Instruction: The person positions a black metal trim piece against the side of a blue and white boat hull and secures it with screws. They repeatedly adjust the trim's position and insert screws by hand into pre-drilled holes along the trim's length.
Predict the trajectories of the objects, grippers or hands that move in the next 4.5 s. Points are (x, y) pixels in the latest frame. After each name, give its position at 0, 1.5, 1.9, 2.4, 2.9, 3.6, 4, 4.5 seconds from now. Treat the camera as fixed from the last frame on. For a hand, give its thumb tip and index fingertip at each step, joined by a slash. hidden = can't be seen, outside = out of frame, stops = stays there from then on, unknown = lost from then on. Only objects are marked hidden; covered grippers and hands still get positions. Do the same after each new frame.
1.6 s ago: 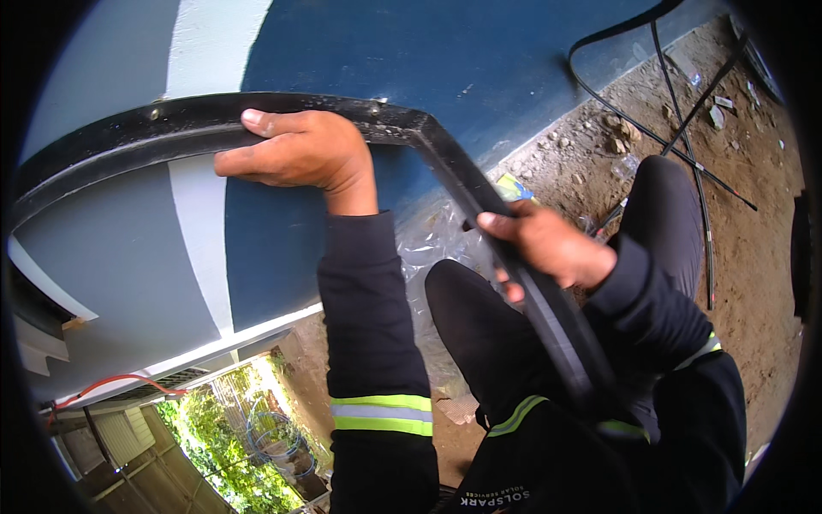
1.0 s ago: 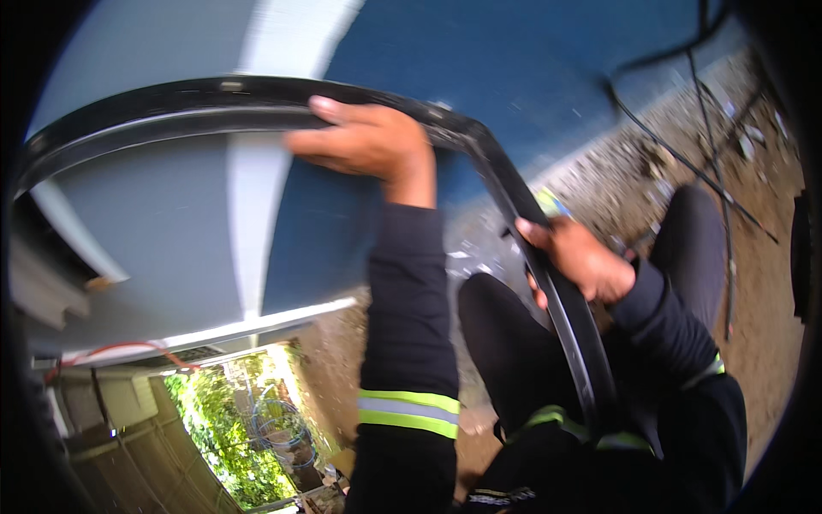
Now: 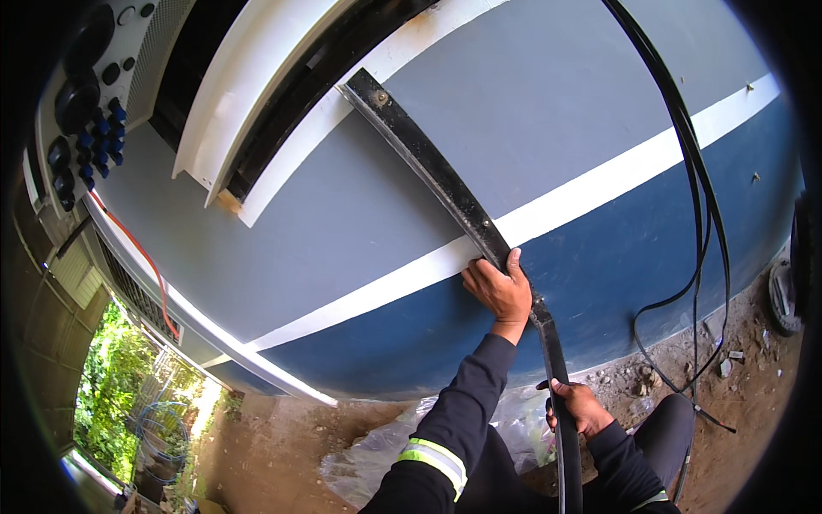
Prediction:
left hand: (518, 246)/(491, 259) (512, 245)/(489, 251) (517, 244)/(489, 263) (506, 242)/(474, 275) (492, 238)/(472, 279) (489, 246)/(468, 276) (497, 253)/(476, 258) (472, 229)/(471, 219)
right hand: (553, 379)/(540, 390) (560, 331)/(579, 324) (538, 308)/(558, 310) (539, 308)/(557, 317) (541, 338)/(527, 343) (532, 337)/(522, 341) stops

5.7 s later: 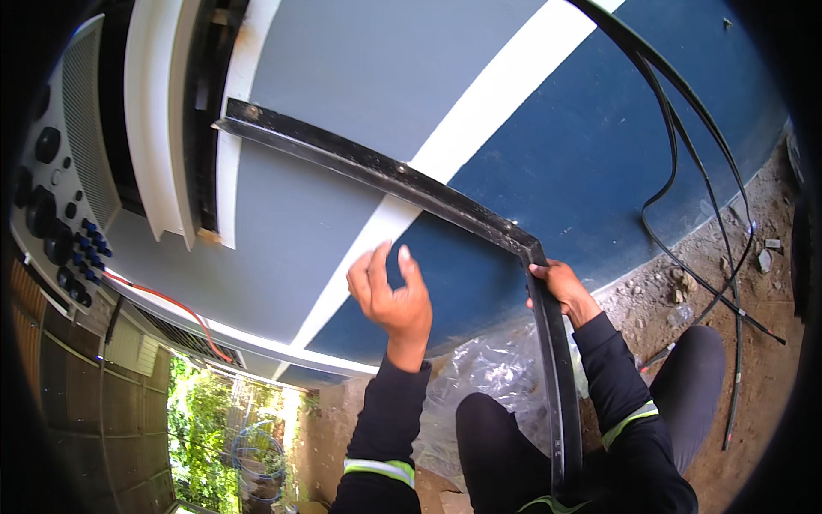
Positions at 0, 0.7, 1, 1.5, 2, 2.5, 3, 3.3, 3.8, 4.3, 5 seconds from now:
black L-shaped metal trim bracket: (511, 239) (569, 272) (582, 277) (587, 273) (572, 259) (524, 229) stops
handful of small metal nuts and washers: hidden (533, 386) (533, 386) (530, 387) (534, 388) hidden hidden hidden hidden hidden (503, 391)
left hand: (406, 257)/(392, 245) (529, 406)/(532, 402) (542, 395)/(537, 389) (537, 390)/(534, 389) (545, 387)/(541, 386) (546, 391)/(546, 387) (546, 389)/(546, 387) (546, 388)/(546, 386) (532, 380)/(534, 379) (523, 387)/(529, 386) (497, 388)/(522, 384)
right hand: (532, 264)/(529, 269) (550, 254)/(541, 251) (553, 254)/(538, 254) (552, 247)/(536, 254) (553, 247)/(548, 255) (551, 254)/(552, 275) (578, 260)/(584, 276) (595, 259)/(599, 276) (588, 281)/(600, 289) (601, 273)/(605, 290) (628, 266)/(630, 274)

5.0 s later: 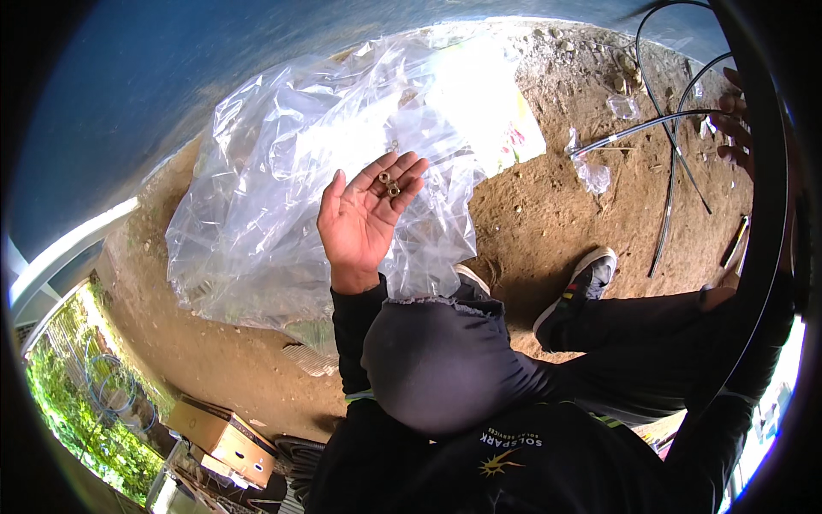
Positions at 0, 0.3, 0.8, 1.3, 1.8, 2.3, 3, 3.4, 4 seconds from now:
left hand: (337, 174)/(393, 157) (360, 162)/(376, 174) (400, 152)/(388, 156) (396, 159)/(384, 166) (399, 161)/(393, 163) (368, 168)/(362, 177) (390, 161)/(377, 154) (402, 153)/(397, 143) unknown

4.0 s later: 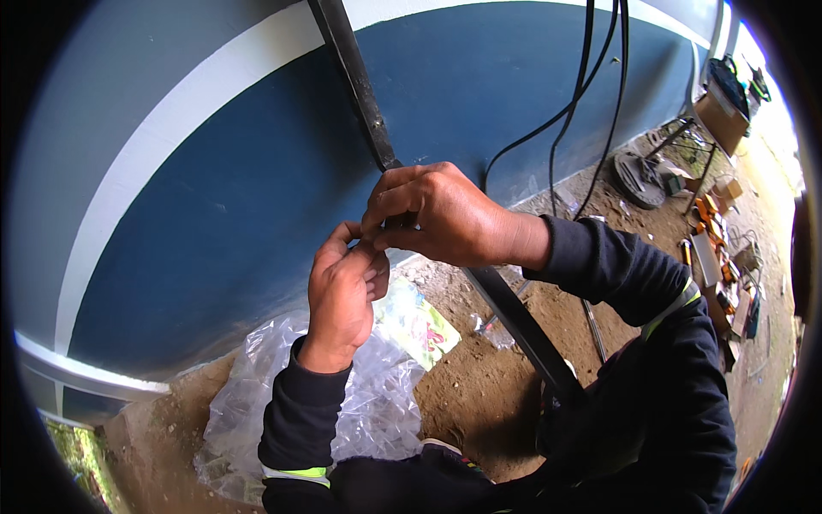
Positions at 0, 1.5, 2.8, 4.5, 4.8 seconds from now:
left hand: (371, 232)/(376, 235) (436, 241)/(444, 248) (379, 211)/(393, 216) (415, 278)/(429, 293) (458, 265)/(455, 314)
right hand: (381, 240)/(371, 230) (376, 130)/(375, 125) (387, 163)/(384, 156) (382, 137)/(380, 126) (379, 135)/(378, 123)

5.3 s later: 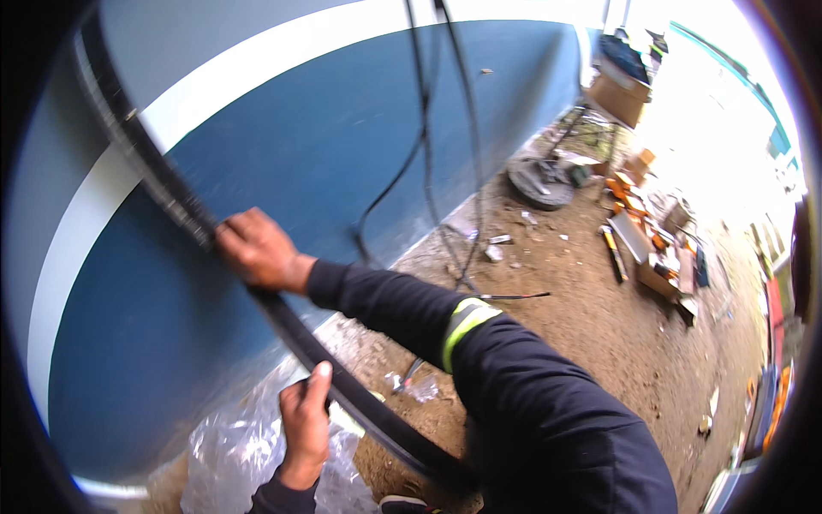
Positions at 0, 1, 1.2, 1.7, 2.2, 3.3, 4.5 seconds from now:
black L-shaped metal trim bracket: (209, 235) (200, 229) (208, 236) (216, 244) (222, 247) (214, 236) (211, 227)
left hand: (320, 365)/(336, 387) (325, 362)/(344, 385) (330, 359)/(341, 403) (337, 356)/(344, 401) (334, 355)/(347, 398) (334, 360)/(344, 400) (330, 359)/(337, 406)
right hand: (230, 253)/(222, 233) (223, 234)/(223, 235) (218, 221)/(240, 233) (239, 227)/(243, 232) (270, 250)/(266, 246) (231, 234)/(221, 223) (236, 232)/(231, 225)

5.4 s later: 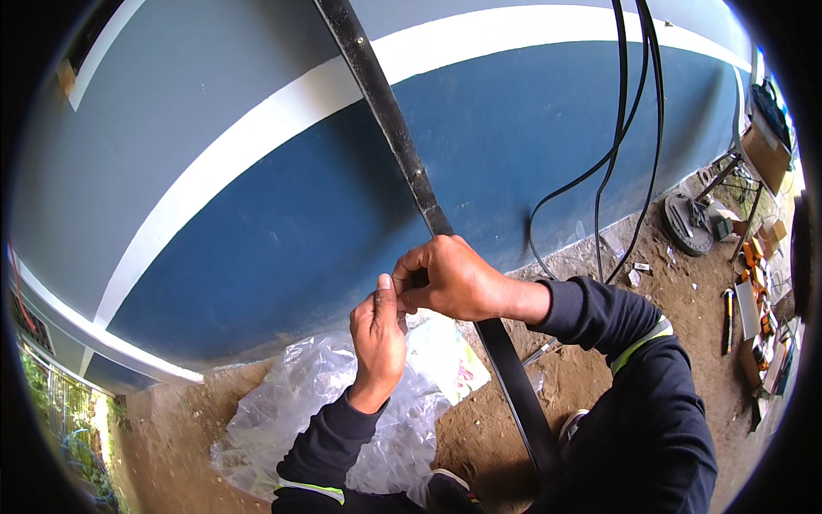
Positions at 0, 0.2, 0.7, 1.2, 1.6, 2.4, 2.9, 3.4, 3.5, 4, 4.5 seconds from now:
black L-shaped metal trim bracket: (420, 182) (420, 182) (420, 182) (410, 180) (407, 178) (406, 175) (408, 174) (408, 161) (417, 159) (407, 151) (401, 163)
left hand: (375, 275)/(417, 297) (376, 276)/(396, 306) (481, 329)/(469, 352) (541, 388)/(516, 393) (544, 390)/(520, 391) (540, 394)/(516, 398) (537, 393)/(512, 402) (518, 390)/(499, 397) (516, 387)/(498, 389) (511, 394)/(493, 378) (518, 396)/(494, 404)
right hand: (402, 300)/(398, 291) (404, 296)/(399, 290) (430, 177)/(428, 167) (425, 175)/(421, 165) (426, 180)/(420, 167) (420, 175)/(426, 175) (418, 175)/(429, 177) (406, 186)/(411, 175) (400, 177)/(408, 177) (403, 166)/(402, 166) (437, 168)/(435, 164)

